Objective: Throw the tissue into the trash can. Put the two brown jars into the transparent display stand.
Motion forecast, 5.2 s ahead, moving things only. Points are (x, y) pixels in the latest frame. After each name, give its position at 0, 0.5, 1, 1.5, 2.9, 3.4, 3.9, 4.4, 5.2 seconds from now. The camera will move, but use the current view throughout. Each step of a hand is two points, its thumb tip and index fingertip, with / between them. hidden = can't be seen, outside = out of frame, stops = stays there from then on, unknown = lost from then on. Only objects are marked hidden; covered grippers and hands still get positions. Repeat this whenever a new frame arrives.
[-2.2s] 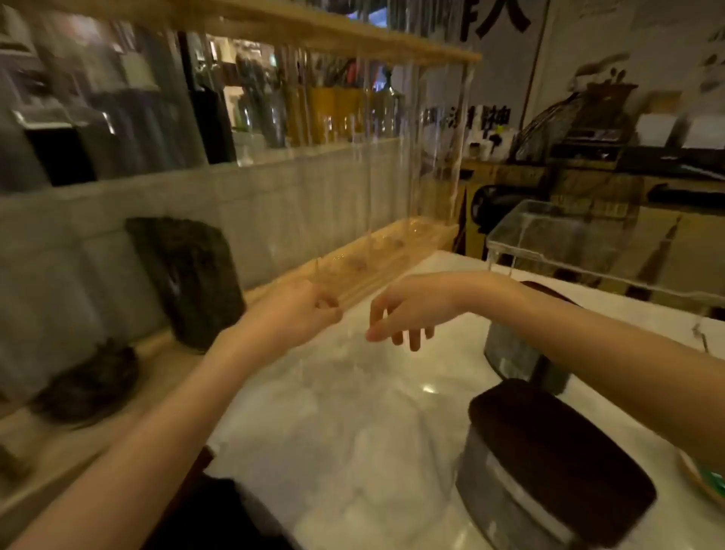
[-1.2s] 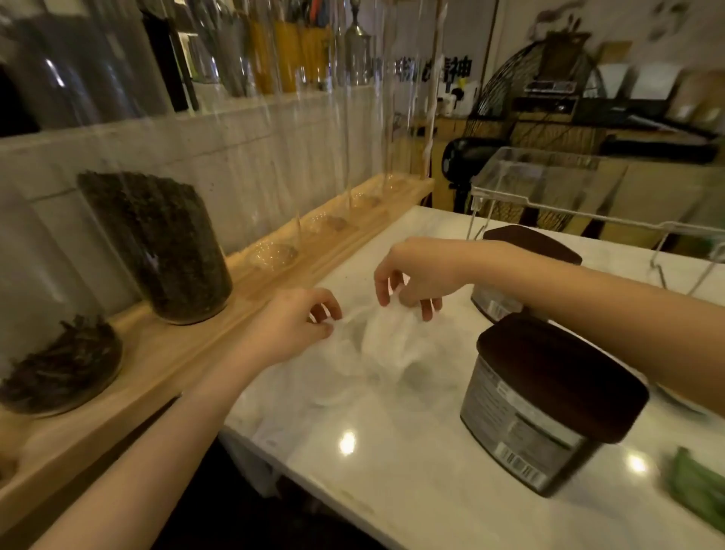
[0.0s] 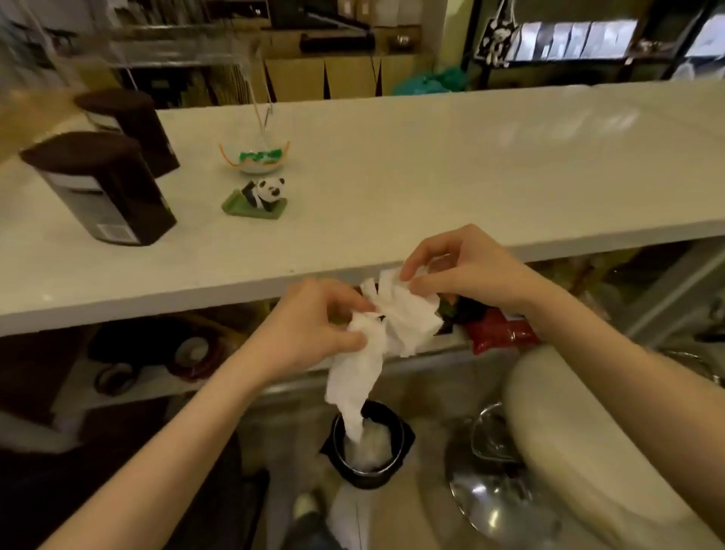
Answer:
white tissue: (355, 372) (382, 435) (364, 440) (366, 434) hidden hidden hidden hidden hidden
white tissue: (408, 312) (413, 407) (384, 435) (380, 432) hidden hidden hidden hidden hidden
brown lidded jar: (100, 188) (100, 188) (100, 188) (100, 188) (100, 188) (103, 185) (74, 156) outside outside
left hand: (368, 337)/(380, 308) (366, 421)/(366, 419) (354, 442)/(355, 431) (369, 450)/(364, 429) (121, 186)/(30, 105) (124, 199)/(50, 140) (79, 165)/(32, 101) outside outside
right hand: (411, 286)/(403, 283) (426, 402)/(420, 404) (392, 444)/(391, 438) (385, 438)/(387, 429) (175, 180)/(177, 143) (125, 199)/(100, 160) (76, 167)/(71, 138) outside (89, 4)/outside

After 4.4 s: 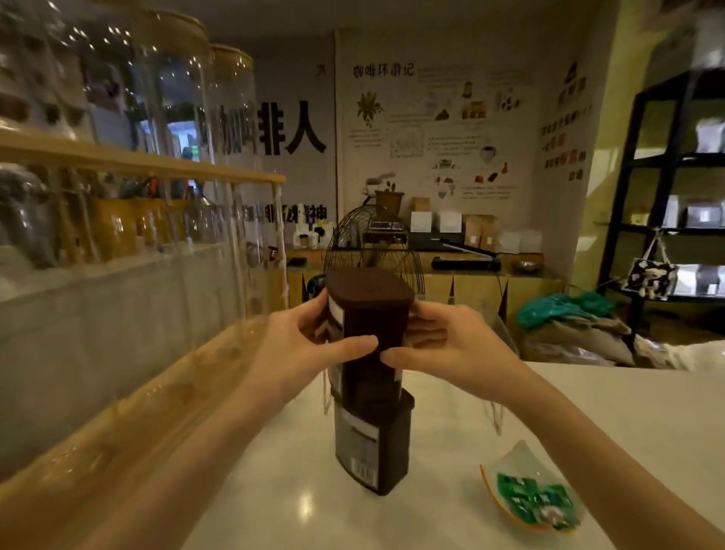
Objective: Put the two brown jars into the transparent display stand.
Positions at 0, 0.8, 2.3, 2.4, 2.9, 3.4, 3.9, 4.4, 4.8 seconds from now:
brown lidded jar: (368, 338) (363, 284) (354, 281) stops
brown lidded jar: (373, 440) (373, 440) (373, 440) (372, 428) (373, 430) (391, 329) (401, 286) (399, 295) (396, 292)
left hand: (374, 350)/(362, 296) (355, 288)/(351, 270) (378, 473)/(340, 382) (387, 472)/(334, 391) (393, 447)/(359, 383) (389, 342)/(374, 292) (396, 288)/(398, 265) (394, 293)/(391, 277) (389, 287)/(381, 275)
right hand: (377, 355)/(377, 313) (360, 294)/(369, 275) (404, 476)/(386, 422) (398, 469)/(382, 426) (383, 462)/(379, 427) (395, 359)/(395, 321) (396, 301)/(402, 282) (395, 306)/(412, 288) (403, 307)/(413, 295)

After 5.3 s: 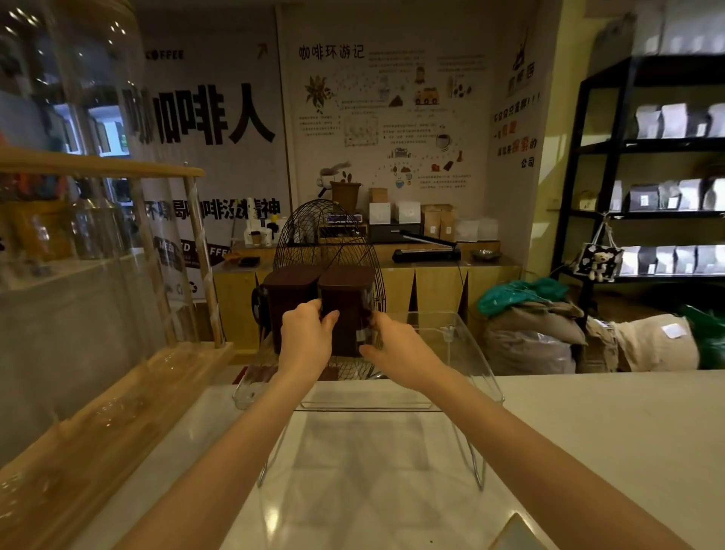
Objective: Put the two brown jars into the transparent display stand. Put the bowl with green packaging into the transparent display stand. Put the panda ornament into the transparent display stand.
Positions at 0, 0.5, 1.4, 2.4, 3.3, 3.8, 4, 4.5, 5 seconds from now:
bowl with green packets: (518, 535) (518, 535) outside (457, 319) (433, 323) stops
left hand: (334, 308)/(324, 304) (365, 340)/(340, 303) outside (439, 329)/(446, 338) (424, 326)/(422, 334) (414, 319)/(412, 335) (431, 336)/(415, 320) outside outside
right hand: (358, 345)/(359, 319) (440, 424)/(427, 398) outside (496, 276)/(500, 293) (461, 295)/(453, 296) (479, 322)/(466, 335) (503, 373)/(496, 368) outside outside

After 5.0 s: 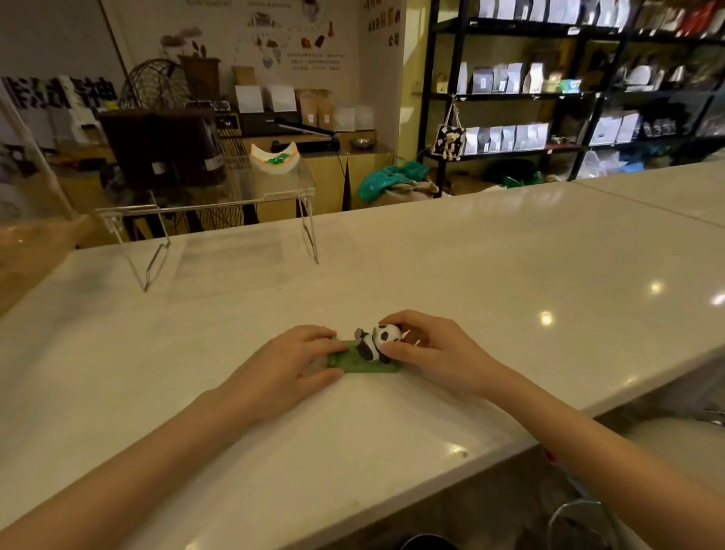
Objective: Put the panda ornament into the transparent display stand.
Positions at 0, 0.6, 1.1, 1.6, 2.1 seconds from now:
panda ornament on green base: (373, 348) (339, 254) (293, 160) (284, 167) (284, 169)
left hand: (344, 369)/(352, 340) (314, 273)/(324, 256) (270, 176)/(274, 159) (265, 182)/(268, 171) (265, 179)/(268, 170)
right hand: (381, 343)/(375, 330) (348, 241)/(343, 226) (301, 146)/(297, 134) (289, 153)/(289, 143) (290, 154)/(290, 144)

